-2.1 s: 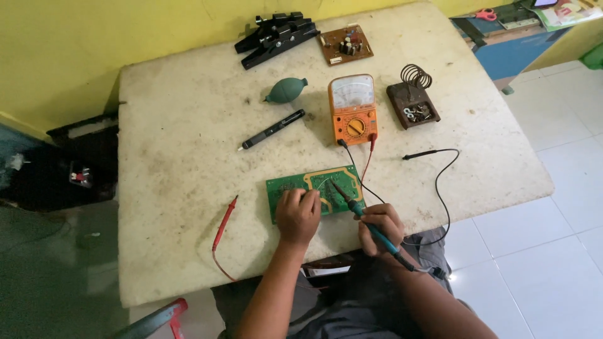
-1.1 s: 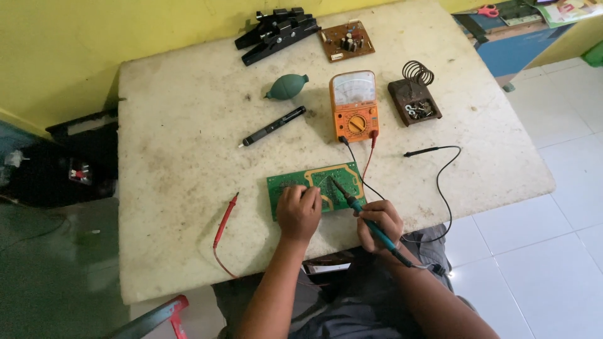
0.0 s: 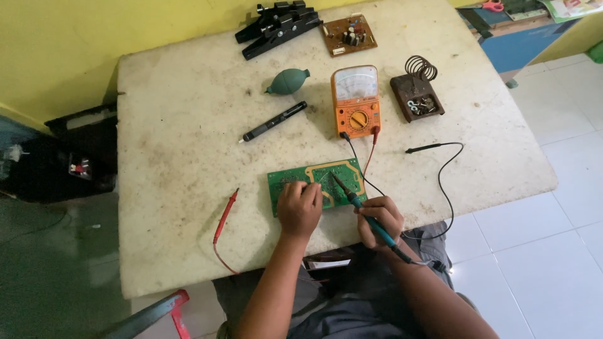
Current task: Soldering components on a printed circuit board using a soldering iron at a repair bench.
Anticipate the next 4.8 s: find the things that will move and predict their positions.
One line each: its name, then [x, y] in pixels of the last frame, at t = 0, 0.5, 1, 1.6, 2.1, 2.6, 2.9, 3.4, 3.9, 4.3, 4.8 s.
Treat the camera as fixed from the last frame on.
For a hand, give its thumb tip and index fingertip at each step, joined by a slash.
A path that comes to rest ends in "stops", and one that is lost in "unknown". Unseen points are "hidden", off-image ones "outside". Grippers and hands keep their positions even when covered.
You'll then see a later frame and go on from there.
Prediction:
teal soldering iron: [371, 220] [371, 221] [371, 221] [371, 221] [371, 221] [377, 212] [377, 211] [382, 209] [381, 209] [384, 219] [388, 224]
small yellow spool of solder wire: [316, 184] [315, 183] [315, 184] [315, 184] [316, 184] [318, 190] [321, 203] stops
left hand: [317, 184]/[315, 193] [317, 183]/[316, 193] [316, 184]/[315, 192] [317, 184]/[315, 192] [317, 185]/[315, 192] [320, 186]/[318, 190] [326, 194]/[322, 199] [326, 202]/[323, 200] [321, 199]/[321, 204] stops
right hand: [367, 203]/[358, 214] [366, 204]/[359, 215] [364, 206]/[359, 219] [364, 205]/[357, 219] [364, 206]/[355, 220] [369, 206]/[372, 203] [368, 205]/[371, 204] [373, 204]/[377, 201] [373, 206]/[374, 196] [373, 211]/[376, 211] [380, 218]/[382, 218]

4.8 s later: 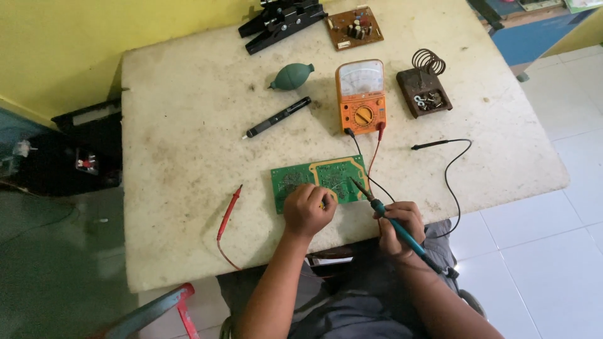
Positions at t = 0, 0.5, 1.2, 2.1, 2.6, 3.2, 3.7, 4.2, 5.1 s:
right hand: [384, 215]/[386, 215] [392, 225]/[388, 218] [388, 226]/[386, 219] [384, 224]/[382, 218] stops

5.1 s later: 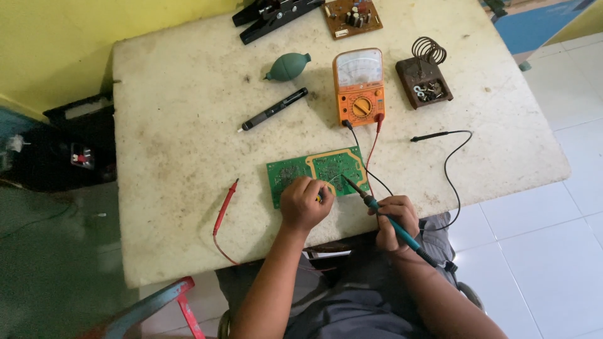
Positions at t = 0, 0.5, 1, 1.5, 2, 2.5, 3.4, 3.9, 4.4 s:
teal soldering iron: [389, 217] [389, 218] [390, 216] [387, 202] [382, 203] [378, 205] [373, 208] stops
small yellow spool of solder wire: [319, 197] [319, 197] [317, 197] [312, 198] [307, 198] stops
left hand: [322, 187]/[321, 191] [322, 187]/[321, 190] [321, 186]/[320, 189] [313, 187]/[314, 189] [307, 191]/[308, 192] stops
right hand: [381, 217]/[378, 212] [380, 217]/[377, 212] [385, 216]/[383, 210] [379, 201]/[377, 196] [377, 203]/[373, 195] [371, 205]/[368, 198] [364, 207]/[359, 201] stops

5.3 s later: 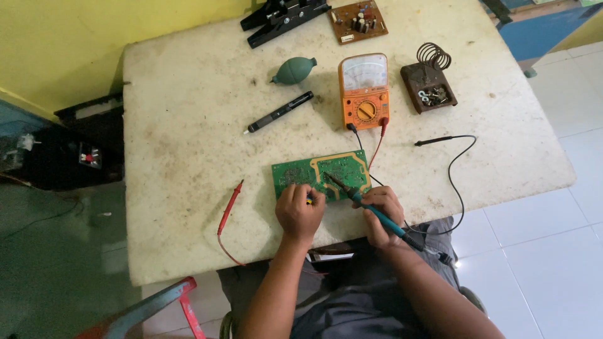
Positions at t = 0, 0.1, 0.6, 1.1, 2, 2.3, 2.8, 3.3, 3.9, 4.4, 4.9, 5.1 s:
right hand: [367, 209]/[362, 202] [367, 210]/[362, 202] [366, 208]/[362, 203] [366, 206]/[362, 201] [376, 214]/[374, 206] [375, 213]/[372, 207] [373, 215]/[369, 207] [368, 213]/[364, 207] stops

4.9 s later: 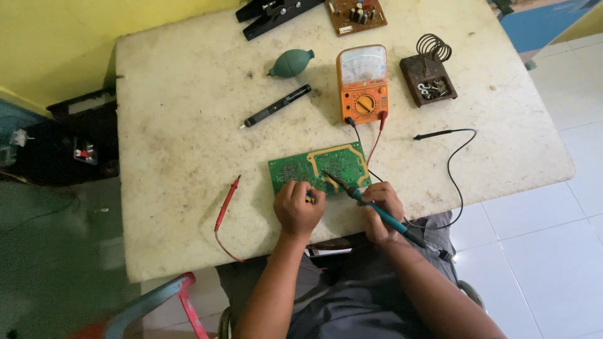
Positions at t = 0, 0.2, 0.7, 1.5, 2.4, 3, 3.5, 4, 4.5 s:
teal soldering iron: [374, 208] [374, 207] [374, 208] [392, 187] [372, 174] [374, 176] [370, 181] stops
small yellow spool of solder wire: [309, 197] [309, 197] [309, 198] [295, 199] stops
left hand: [309, 192]/[309, 193] [309, 191]/[309, 193] [309, 192]/[309, 194] [297, 191]/[298, 193] [294, 190]/[293, 192] [293, 192]/[292, 196] stops
right hand: [366, 207]/[364, 200] [366, 206]/[363, 200] [367, 207]/[365, 199] [390, 188]/[390, 179] [383, 179]/[385, 173] [385, 181]/[386, 175] [379, 185]/[382, 182] stops

